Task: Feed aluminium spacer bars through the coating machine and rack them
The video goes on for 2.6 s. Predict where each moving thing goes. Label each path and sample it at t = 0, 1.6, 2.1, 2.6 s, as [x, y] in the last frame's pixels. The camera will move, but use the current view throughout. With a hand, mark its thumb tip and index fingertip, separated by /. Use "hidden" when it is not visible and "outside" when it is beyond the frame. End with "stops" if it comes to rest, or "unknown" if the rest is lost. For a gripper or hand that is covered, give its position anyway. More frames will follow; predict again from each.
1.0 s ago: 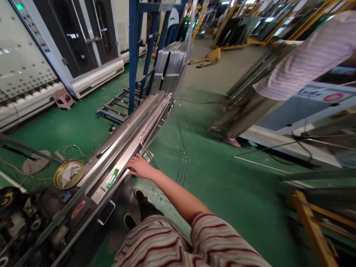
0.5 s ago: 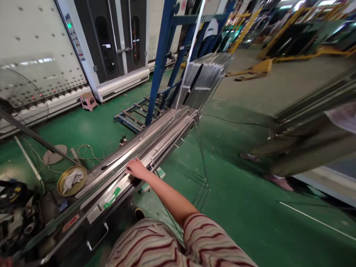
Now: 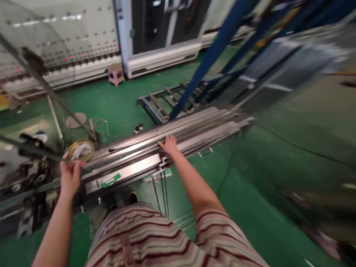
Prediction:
rectangular aluminium spacer frame: [142, 151] [28, 195] [63, 179] [40, 189]
right hand: [158, 143]/[166, 138] [57, 188]/[67, 181] [105, 151]/[121, 147] [81, 161]/[82, 165]

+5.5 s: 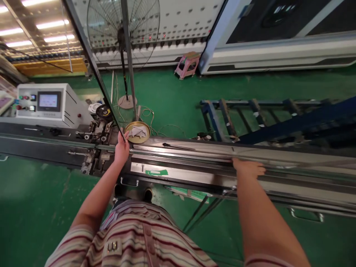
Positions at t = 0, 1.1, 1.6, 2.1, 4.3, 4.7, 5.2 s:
rectangular aluminium spacer frame: [192, 156] [100, 143] [88, 143] [68, 142] [135, 149] [114, 146] [126, 145]

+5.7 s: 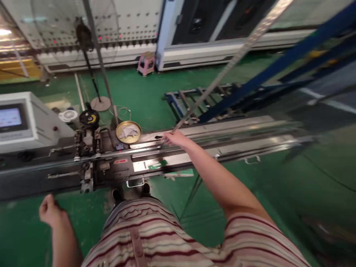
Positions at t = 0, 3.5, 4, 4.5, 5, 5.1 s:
rectangular aluminium spacer frame: [117, 154] [154, 150] [103, 157] [91, 160] [71, 167] [60, 171]
left hand: [53, 193]/[53, 199] [86, 155]/[68, 145] unknown
right hand: [162, 134]/[162, 140] [178, 144]/[183, 145] [158, 148]/[167, 144] [121, 147]/[121, 149] [75, 160]/[76, 161] [65, 162]/[66, 164]

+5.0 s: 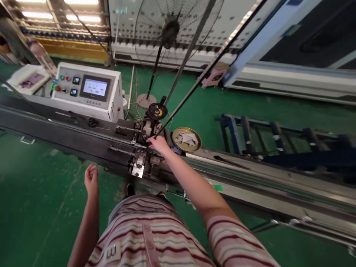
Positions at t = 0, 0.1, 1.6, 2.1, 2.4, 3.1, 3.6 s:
rectangular aluminium spacer frame: [142, 145] [131, 143] outside outside hidden hidden hidden
left hand: [97, 171]/[92, 165] [93, 172]/[89, 167] outside outside outside outside outside
right hand: [149, 140]/[147, 141] [140, 138]/[137, 140] outside outside outside unknown

